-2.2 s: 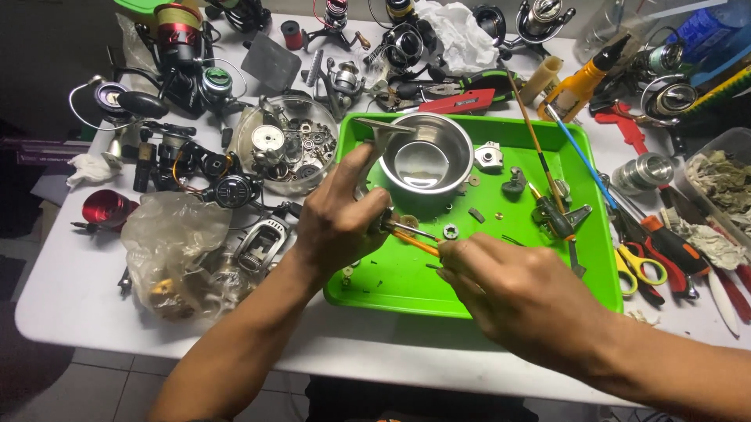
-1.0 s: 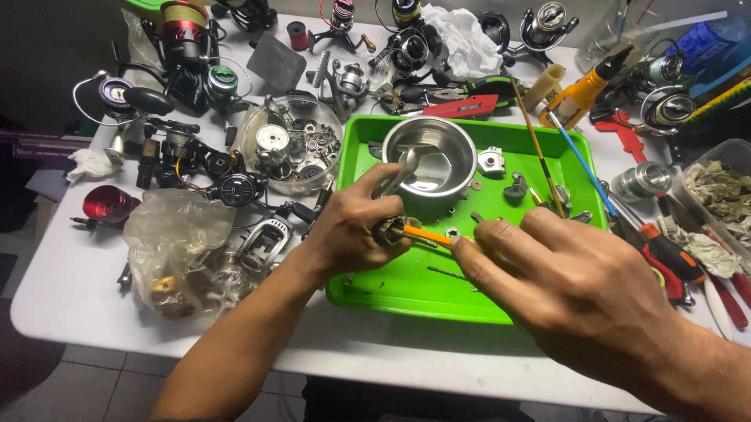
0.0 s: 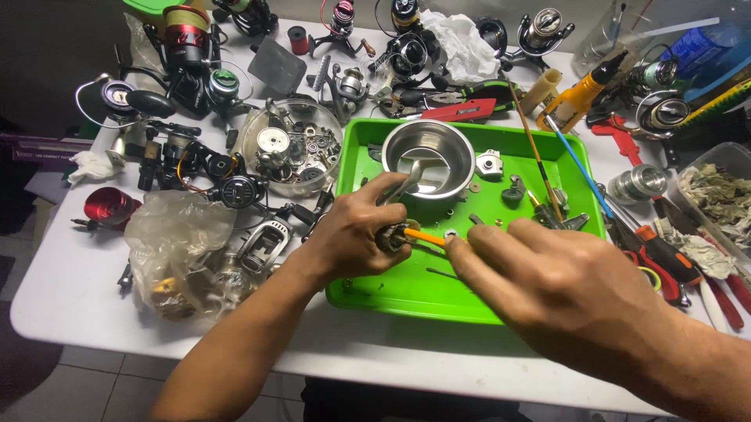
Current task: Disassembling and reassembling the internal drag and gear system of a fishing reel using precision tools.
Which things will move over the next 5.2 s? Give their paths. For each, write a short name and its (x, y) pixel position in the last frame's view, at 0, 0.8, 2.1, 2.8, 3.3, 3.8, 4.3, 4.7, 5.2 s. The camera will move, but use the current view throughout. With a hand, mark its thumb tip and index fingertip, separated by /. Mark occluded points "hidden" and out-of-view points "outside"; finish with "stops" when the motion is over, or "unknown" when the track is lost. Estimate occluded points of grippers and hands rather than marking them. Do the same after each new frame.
fishing reel body with silver foot: (393, 227) (380, 211) (398, 225) (375, 205) (378, 212) (406, 227) (409, 226) (416, 225) (409, 211)
yellow-handled screwdriver: (438, 240) (494, 223) (420, 287) (439, 292) stops
thin red paintbrush: (434, 250) (434, 250) (434, 250) (434, 250) (463, 242) (511, 161) (500, 163) (502, 161) (502, 146)
left hand: (405, 243)/(392, 231) (403, 220)/(389, 211) (357, 192)/(408, 211) (347, 158)/(375, 171) (348, 165)/(372, 169) (387, 180)/(396, 185) (394, 179)/(399, 182) (396, 185)/(397, 187) (383, 170)/(388, 173)
right hand: (482, 266)/(462, 246) (522, 251)/(516, 229) (437, 295)/(436, 283) (514, 226)/(513, 219) (470, 262)/(473, 248) (482, 187)/(479, 169) (465, 196)/(463, 188) (471, 188)/(466, 178) (495, 176)/(483, 154)

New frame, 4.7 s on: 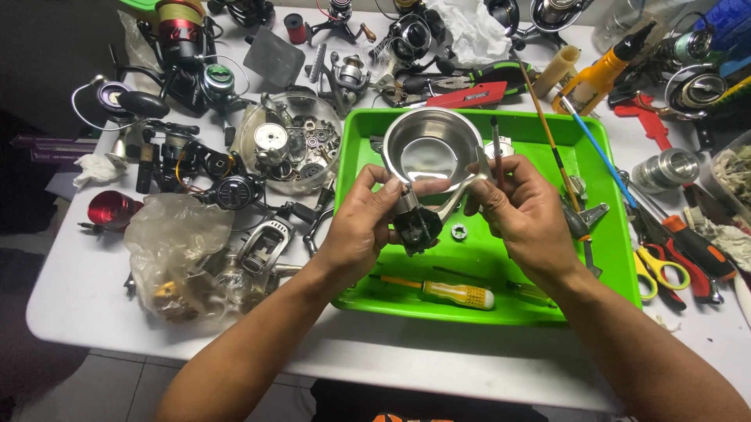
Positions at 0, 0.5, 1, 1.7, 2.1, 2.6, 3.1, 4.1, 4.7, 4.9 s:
fishing reel body with silver foot: (418, 223) (409, 208) (364, 170) (378, 180) (382, 183) (386, 185) (404, 206) (414, 218) stops
thin red paintbrush: (499, 162) (500, 144) (531, 249) (470, 222) (475, 221) (480, 223) (534, 210) (506, 243) (512, 234) (511, 240)
left hand: (395, 182)/(397, 183) (380, 167)/(387, 169) (330, 138)/(327, 141) (345, 148)/(344, 152) (350, 151)/(348, 156) (353, 156)/(353, 155) (379, 167)/(375, 176) (390, 177)/(388, 189) stops
right hand: (476, 182)/(471, 171) (502, 169)/(489, 145) (511, 226)/(483, 229) (447, 232)/(441, 225) (451, 230)/(445, 223) (452, 226)/(442, 218) (493, 215)/(484, 208) (467, 239)/(456, 235) (474, 230)/(464, 226) (470, 233)/(463, 228)

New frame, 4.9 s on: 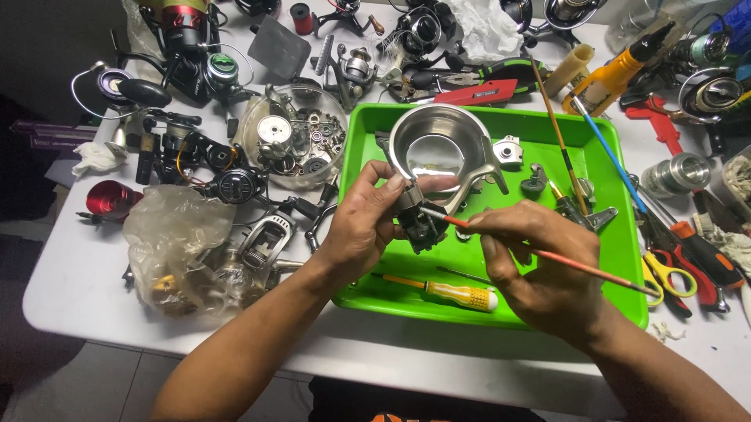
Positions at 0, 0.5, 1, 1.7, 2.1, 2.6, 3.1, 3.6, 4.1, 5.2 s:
fishing reel body with silver foot: (422, 219) (415, 209) (393, 184) (400, 191) (412, 203) (418, 210) (419, 214) (419, 214) (411, 204) (414, 209)
thin red paintbrush: (537, 251) (585, 243) (503, 238) (496, 229) (536, 269) (515, 268) (518, 269) (532, 266) (499, 231) (538, 275)
left hand: (399, 178)/(394, 190) (388, 168)/(386, 177) (359, 149)/(360, 154) (367, 156)/(367, 161) (385, 167)/(385, 174) (392, 172)/(391, 179) (395, 175)/(395, 183) (392, 175)/(389, 181) (382, 166)/(384, 173) (387, 169)/(388, 176)
right hand: (480, 235)/(473, 231) (526, 229)/(511, 228) (463, 238)/(456, 231) (461, 232)/(454, 227) (483, 243)/(472, 236) (464, 249)/(451, 239) (468, 246)/(454, 240) (485, 250)/(468, 240) (460, 232)/(452, 226) (492, 247)/(471, 243)

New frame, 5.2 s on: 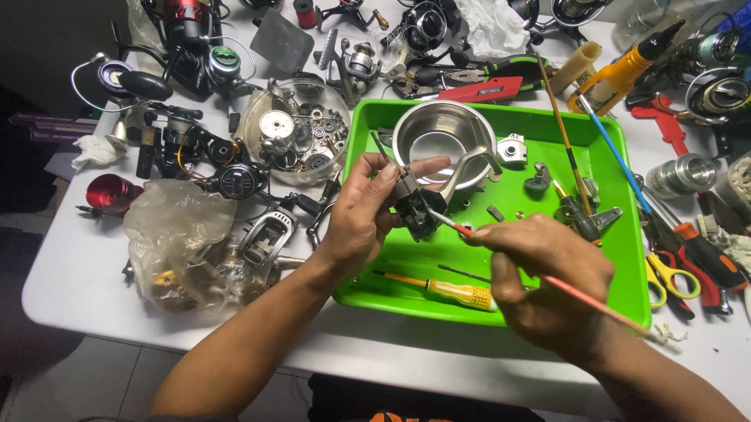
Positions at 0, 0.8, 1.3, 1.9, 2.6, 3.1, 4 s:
thin red paintbrush: (544, 277) (532, 264) (535, 232) (494, 229) (541, 277) (527, 268) (517, 289)
right hand: (498, 248)/(476, 243) (485, 239)/(467, 235) (489, 230)/(480, 233) (457, 230)/(453, 222) (489, 248)/(470, 239) (479, 239)/(460, 230) (479, 252)/(454, 242)

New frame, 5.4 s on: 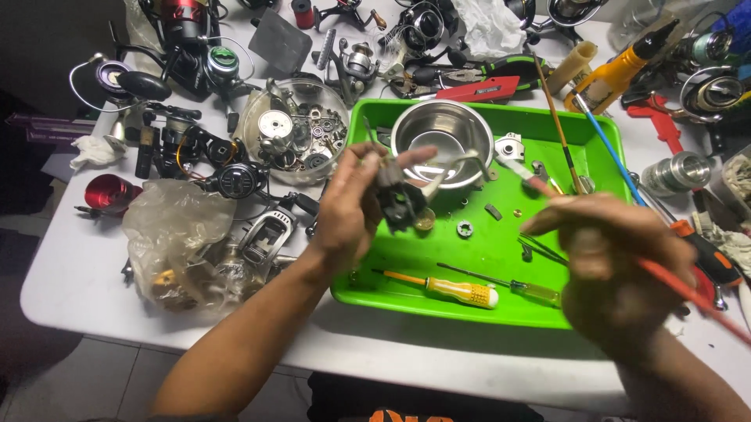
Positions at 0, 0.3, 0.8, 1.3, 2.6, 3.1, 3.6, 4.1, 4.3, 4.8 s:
fishing reel body with silver foot: (400, 200) (351, 179) (370, 189) (400, 211) (431, 226) (447, 253) (446, 254) (447, 254) (442, 243) (422, 221)
thin red paintbrush: (628, 250) (514, 239) (475, 225) (471, 238) (510, 255) stops
thin metal guide rod: hidden hidden hidden hidden hidden (464, 218) (464, 212) (471, 200) (463, 187) (467, 195)
left hand: (377, 158)/(385, 155) (324, 133)/(341, 134) (335, 144)/(359, 142) (409, 205)/(401, 158) (409, 196)/(441, 190) (445, 229)/(463, 230) (444, 226)/(464, 231) (446, 220)/(460, 230) (436, 208)/(452, 216) (412, 182)/(426, 195)
right hand: (589, 259)/(544, 212) (542, 240)/(487, 206) (488, 241)/(476, 222) (468, 244)/(472, 236) (517, 211)/(498, 206) (475, 235)/(474, 221) (468, 218)/(480, 229) (476, 185)/(480, 184) (490, 162)/(487, 152) (537, 157)/(539, 148)

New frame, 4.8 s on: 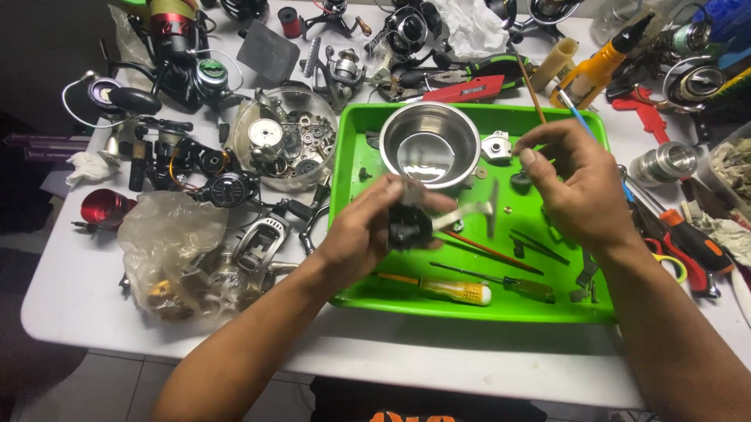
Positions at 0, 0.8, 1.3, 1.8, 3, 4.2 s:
fishing reel body with silver foot: (411, 223) (430, 262) (393, 208) (383, 196) (388, 198) (399, 203)
drive gear with brass shaft: (553, 202) (553, 202) (553, 202) (553, 202) (554, 192) (463, 212)
thin metal guide rod: (454, 195) (461, 207) (410, 175) (356, 142) (362, 147) (380, 159)
left hand: (400, 185)/(414, 196) (435, 226)/(452, 228) (377, 172)/(387, 175) (364, 172)/(370, 165) (372, 185)/(389, 153) (404, 210)/(406, 160)
right hand: (521, 155)/(523, 146) (474, 192)/(464, 194) (581, 135)/(559, 119) (561, 150)/(557, 140) (522, 195)/(548, 177) (459, 229)/(476, 193)

